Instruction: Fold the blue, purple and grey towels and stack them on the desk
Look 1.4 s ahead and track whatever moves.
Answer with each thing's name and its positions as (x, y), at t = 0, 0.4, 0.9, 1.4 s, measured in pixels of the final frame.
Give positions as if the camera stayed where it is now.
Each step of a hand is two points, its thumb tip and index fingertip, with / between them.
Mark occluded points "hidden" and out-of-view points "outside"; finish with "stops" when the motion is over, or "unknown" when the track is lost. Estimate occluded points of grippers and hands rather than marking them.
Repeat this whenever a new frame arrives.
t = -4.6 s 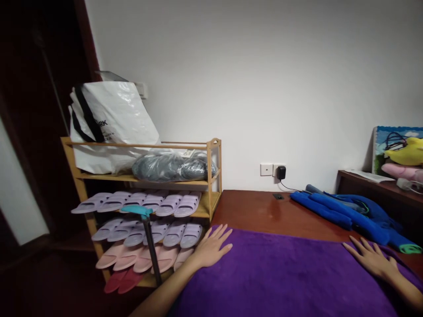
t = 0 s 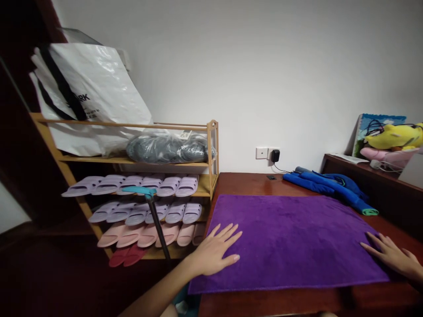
right hand: (367, 250)/(361, 236) (342, 245)/(337, 228) (303, 249)/(297, 228) (301, 222)/(298, 209)

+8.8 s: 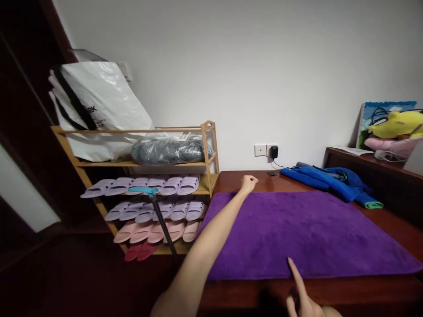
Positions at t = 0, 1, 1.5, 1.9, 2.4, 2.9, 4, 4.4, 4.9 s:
purple towel: (294, 232) (286, 242) (285, 239) (283, 237) (278, 237) (277, 237) (277, 237) (281, 233) (273, 229)
left hand: (259, 184)/(257, 182) (275, 189)/(273, 187) unknown

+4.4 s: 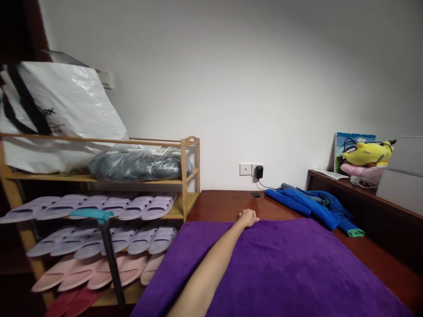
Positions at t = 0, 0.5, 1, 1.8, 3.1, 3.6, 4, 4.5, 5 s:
purple towel: (264, 269) (251, 270) (225, 277) (195, 265) hidden hidden hidden (199, 299) (199, 292)
left hand: (258, 217)/(256, 213) (231, 188)/(230, 187) (193, 172)/(188, 173) (180, 167)/(177, 166) (140, 159)/(137, 162) (46, 191)/(64, 187) (142, 219)/(147, 221) (193, 220)/(192, 216) (200, 227)/(205, 220)

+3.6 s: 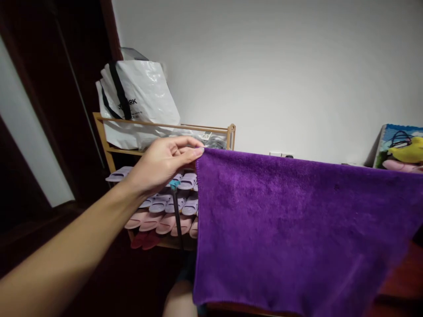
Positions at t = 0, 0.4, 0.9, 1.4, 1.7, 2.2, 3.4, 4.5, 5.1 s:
purple towel: (294, 233) (283, 251) (269, 237) (273, 232) stops
left hand: (207, 153)/(206, 153) (225, 182)/(223, 185) (236, 193)/(235, 190) (242, 199)/(244, 194) (262, 212)/(261, 202) (249, 217)/(245, 203) (257, 228)/(253, 213) (249, 266)/(257, 238) (233, 276)/(247, 251)

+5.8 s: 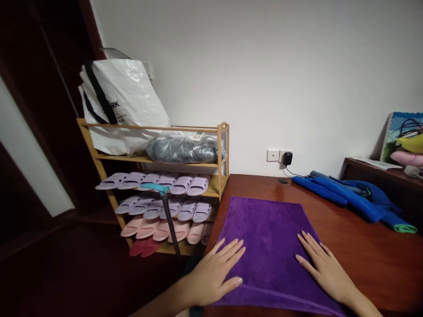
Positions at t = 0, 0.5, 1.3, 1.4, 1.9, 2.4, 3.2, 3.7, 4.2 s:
purple towel: (270, 250) (270, 250) (265, 227) (265, 228) (265, 225) (265, 225) (258, 205) (256, 195) (255, 192)
left hand: (240, 284)/(250, 251) (251, 226)/(247, 210) (249, 210)/(246, 199) (249, 210)/(246, 199) (249, 208)/(246, 198) (250, 212)/(249, 199) (246, 216)/(248, 203) unknown
right hand: (298, 260)/(298, 236) (290, 234)/(294, 218) unknown

